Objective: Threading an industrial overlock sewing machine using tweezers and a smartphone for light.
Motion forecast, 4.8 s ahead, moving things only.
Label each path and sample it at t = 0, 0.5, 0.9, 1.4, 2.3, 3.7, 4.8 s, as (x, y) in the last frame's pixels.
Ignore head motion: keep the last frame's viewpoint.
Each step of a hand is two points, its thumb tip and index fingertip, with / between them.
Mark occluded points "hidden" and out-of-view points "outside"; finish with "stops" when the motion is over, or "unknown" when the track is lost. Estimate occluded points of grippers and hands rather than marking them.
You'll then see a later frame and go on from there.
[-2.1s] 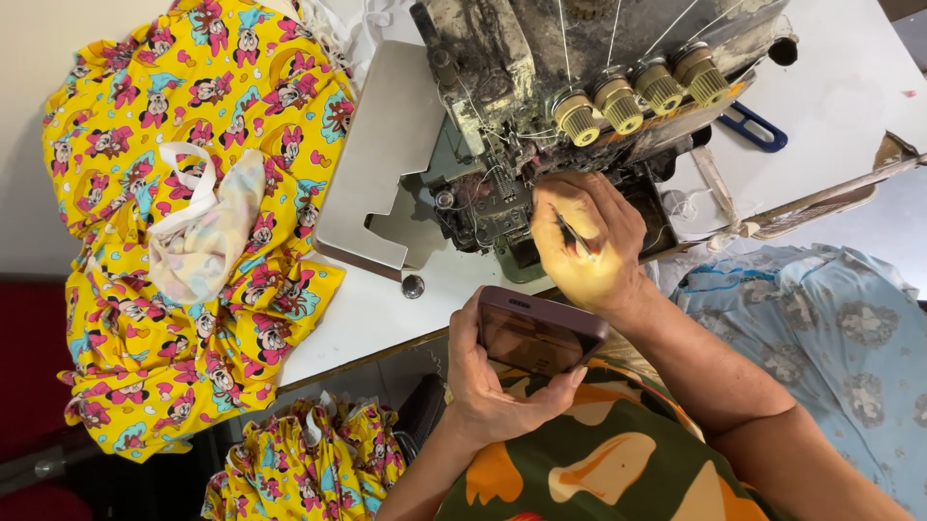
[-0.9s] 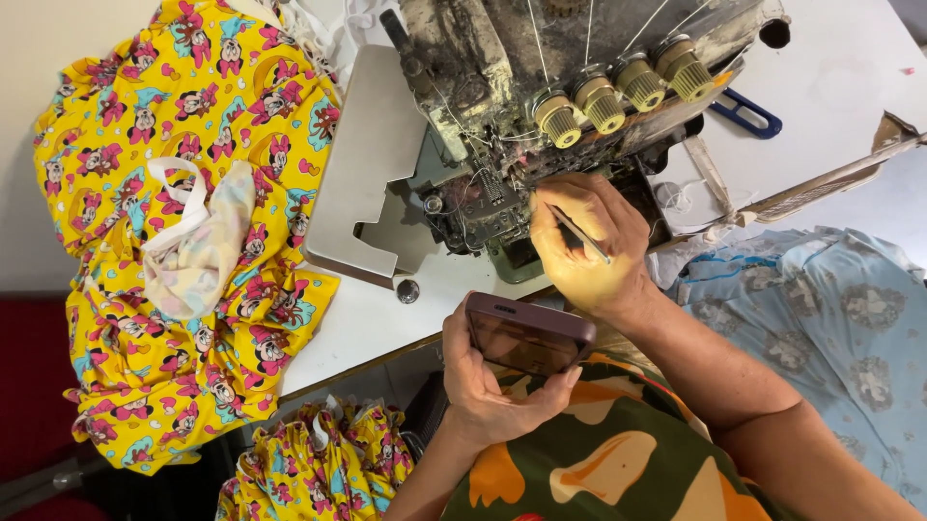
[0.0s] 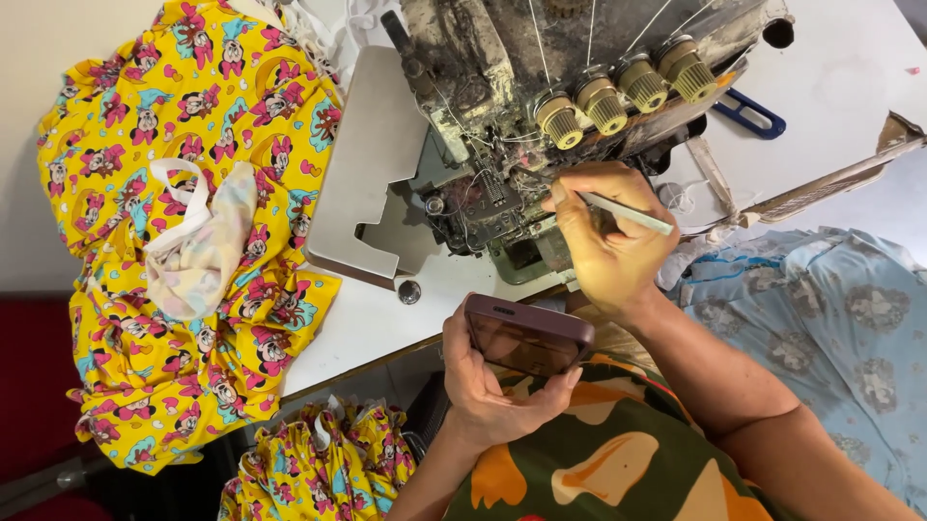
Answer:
smartphone in maroon case: (527, 337) (482, 336) (544, 339) (624, 281) (641, 280) (628, 288) (583, 307)
metal tweezers: (611, 208) (617, 205) (646, 201) (678, 180) (786, 192) (709, 300) (682, 264)
left hand: (568, 379)/(470, 303) (552, 372)/(430, 317) (580, 382)/(492, 301) (619, 320)/(584, 234) (631, 327)/(595, 235) (677, 367)/(617, 218) (621, 384)/(586, 238)
right hand: (560, 185)/(565, 183) (587, 206)/(602, 196) (626, 203)/(639, 193) (665, 189)/(677, 174) (807, 184)/(768, 181) (723, 303)/(681, 324) (695, 280)/(659, 288)

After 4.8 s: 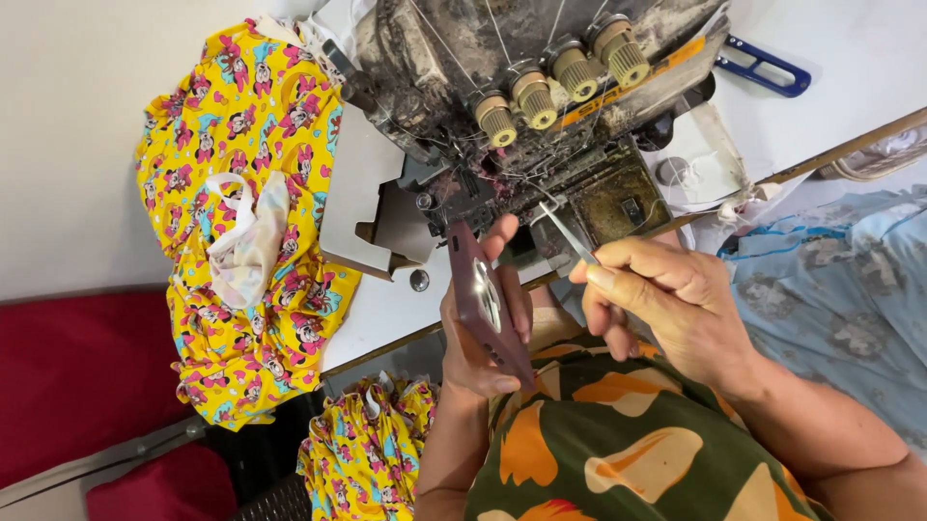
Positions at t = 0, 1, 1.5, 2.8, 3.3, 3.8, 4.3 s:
smartphone in maroon case: (487, 305) (488, 306) (480, 277) (492, 274) (495, 299) (534, 309) (541, 352)
metal tweezers: (591, 260) (525, 227) (535, 242) (548, 270) (530, 219) (523, 190) (557, 249)
left hand: (515, 376)/(497, 239) (524, 373)/(467, 251) (518, 371)/(483, 218) (534, 365)/(490, 218) (527, 373)/(480, 247) (550, 384)/(511, 259) (547, 435)/(524, 290)
right hand: (598, 276)/(574, 284) (517, 229)/(512, 258) (535, 251)/(535, 292) (540, 268)/(539, 308) (523, 220)/(523, 255) (528, 204)/(523, 227) (565, 259)/(545, 265)

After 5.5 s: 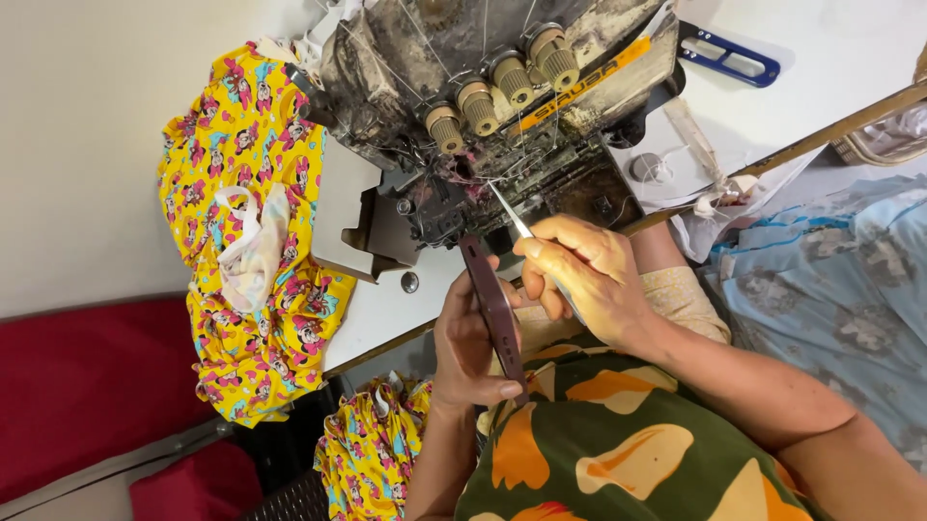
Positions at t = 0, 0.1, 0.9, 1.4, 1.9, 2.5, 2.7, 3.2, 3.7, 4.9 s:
smartphone in maroon case: (492, 316) (490, 318) (461, 316) (449, 317) (441, 323) (431, 324) (440, 327) (437, 332) (444, 329) (433, 335)
metal tweezers: (532, 242) (537, 246) (529, 267) (516, 263) (508, 268) (643, 252) outside outside outside (495, 291)
left hand: (517, 394)/(487, 261) (504, 372)/(491, 263) (472, 236)/(484, 213) (461, 233)/(473, 224) (455, 236)/(465, 216) (441, 243)/(453, 242) (450, 250)/(465, 244) (453, 253)/(465, 253) (458, 251)/(471, 248) (429, 261)/(442, 255)
right hand: (527, 242)/(519, 265) (536, 249)/(528, 268) (531, 273)/(522, 294) (519, 271)/(511, 298) (513, 275)/(506, 297) (613, 269)/(599, 263) (692, 9)/(695, 26) outside/(682, 7) outside (506, 316)/(492, 303)

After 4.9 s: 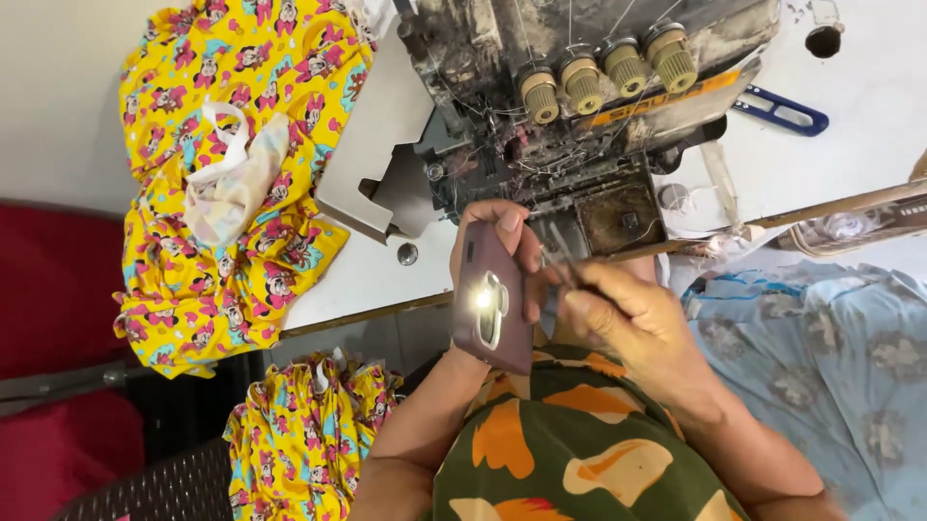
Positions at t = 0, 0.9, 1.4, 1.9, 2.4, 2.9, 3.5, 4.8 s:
smartphone in maroon case: (491, 298) (492, 302) (492, 300) (511, 326) (543, 358) (599, 372) (563, 355) (568, 325)
metal tweezers: (565, 268) (542, 280) (544, 277) (568, 250) (572, 233) (563, 219) (550, 218) (544, 209)
left hand: (510, 219)/(521, 218) (502, 227)/(513, 221) (502, 226)/(515, 216) (472, 261)/(537, 271) (492, 338)/(535, 340) (539, 360)/(568, 356) (502, 335)/(587, 305) (504, 327)/(555, 270)
right hand: (575, 295)/(555, 279) (536, 281)/(532, 311) (541, 278)/(532, 305) (561, 236)/(542, 251) (562, 215)/(544, 225) (552, 198)/(538, 214) (546, 199)/(529, 203) (539, 194)/(523, 200)

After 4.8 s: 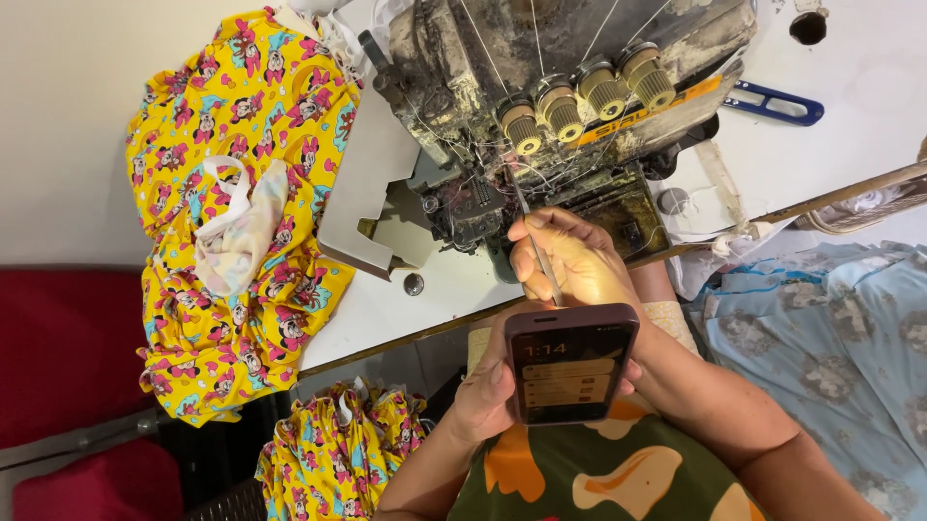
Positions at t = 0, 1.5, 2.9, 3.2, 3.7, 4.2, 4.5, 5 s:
left hand: (506, 372)/(551, 306) (506, 376)/(551, 304) (506, 371)/(582, 313) (505, 368)/(557, 304) (508, 371)/(574, 307) (506, 370)/(547, 307) stops
right hand: (529, 226)/(514, 233) (529, 220)/(512, 230) (528, 222)/(514, 230) (528, 223)/(516, 232) (564, 225)/(520, 227) (580, 227)/(521, 228) (563, 223)/(521, 229) (529, 253)/(518, 232)

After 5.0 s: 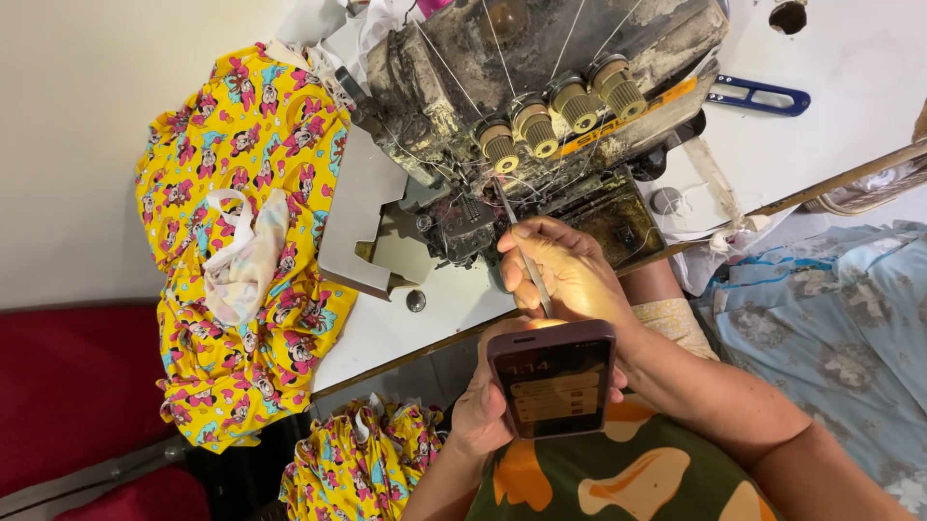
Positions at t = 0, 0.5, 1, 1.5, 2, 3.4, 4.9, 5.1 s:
metal tweezers: (523, 249) (524, 248) (525, 249) (525, 249) (531, 248) (544, 246) stops
right hand: (513, 270)/(503, 249) (523, 240)/(504, 246) (524, 239)/(506, 245) (520, 234)/(505, 243) (523, 237)/(509, 248) (534, 227)/(522, 243) (537, 229)/(525, 246) (535, 225)/(518, 239)

